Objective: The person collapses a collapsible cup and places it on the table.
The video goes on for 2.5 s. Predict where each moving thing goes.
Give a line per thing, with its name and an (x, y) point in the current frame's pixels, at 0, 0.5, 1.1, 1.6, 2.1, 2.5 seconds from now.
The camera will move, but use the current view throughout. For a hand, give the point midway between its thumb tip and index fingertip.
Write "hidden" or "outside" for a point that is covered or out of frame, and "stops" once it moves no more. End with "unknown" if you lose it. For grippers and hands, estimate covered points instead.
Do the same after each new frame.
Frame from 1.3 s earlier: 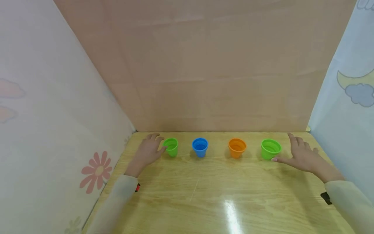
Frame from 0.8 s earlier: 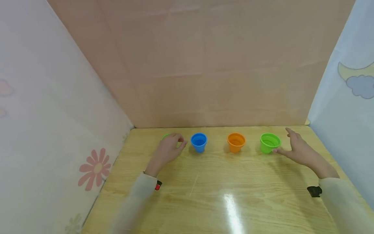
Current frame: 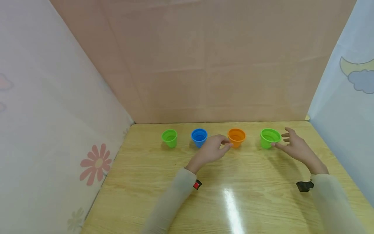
left hand: (236, 146) (259, 145) (269, 139) (266, 139) (270, 138) (272, 138)
right hand: (285, 135) (283, 137) (280, 140) stops

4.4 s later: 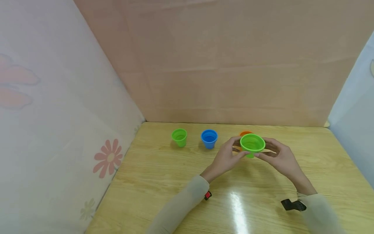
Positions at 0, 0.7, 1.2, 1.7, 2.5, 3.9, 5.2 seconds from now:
green collapsible cup: (252, 144) (230, 159) (228, 162) (227, 164) (226, 171) (229, 172) (226, 170)
left hand: (252, 146) (229, 162) (227, 165) (226, 166) (224, 166) stops
right hand: (262, 149) (240, 163) (238, 166) (238, 166) (237, 167) stops

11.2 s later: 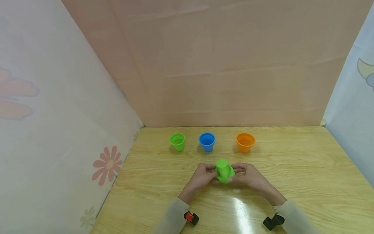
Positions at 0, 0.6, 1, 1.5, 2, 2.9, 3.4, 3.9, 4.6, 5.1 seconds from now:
right hand: (232, 176) (233, 175) (233, 175) (232, 175) (237, 170) (236, 169) (237, 171) (236, 171) (237, 169) (234, 171)

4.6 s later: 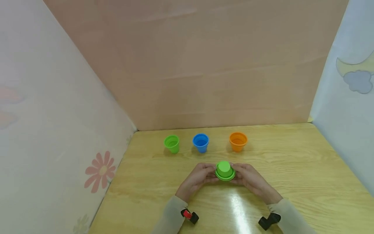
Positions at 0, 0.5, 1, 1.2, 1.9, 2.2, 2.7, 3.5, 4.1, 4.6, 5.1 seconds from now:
right hand: (231, 168) (229, 170) stops

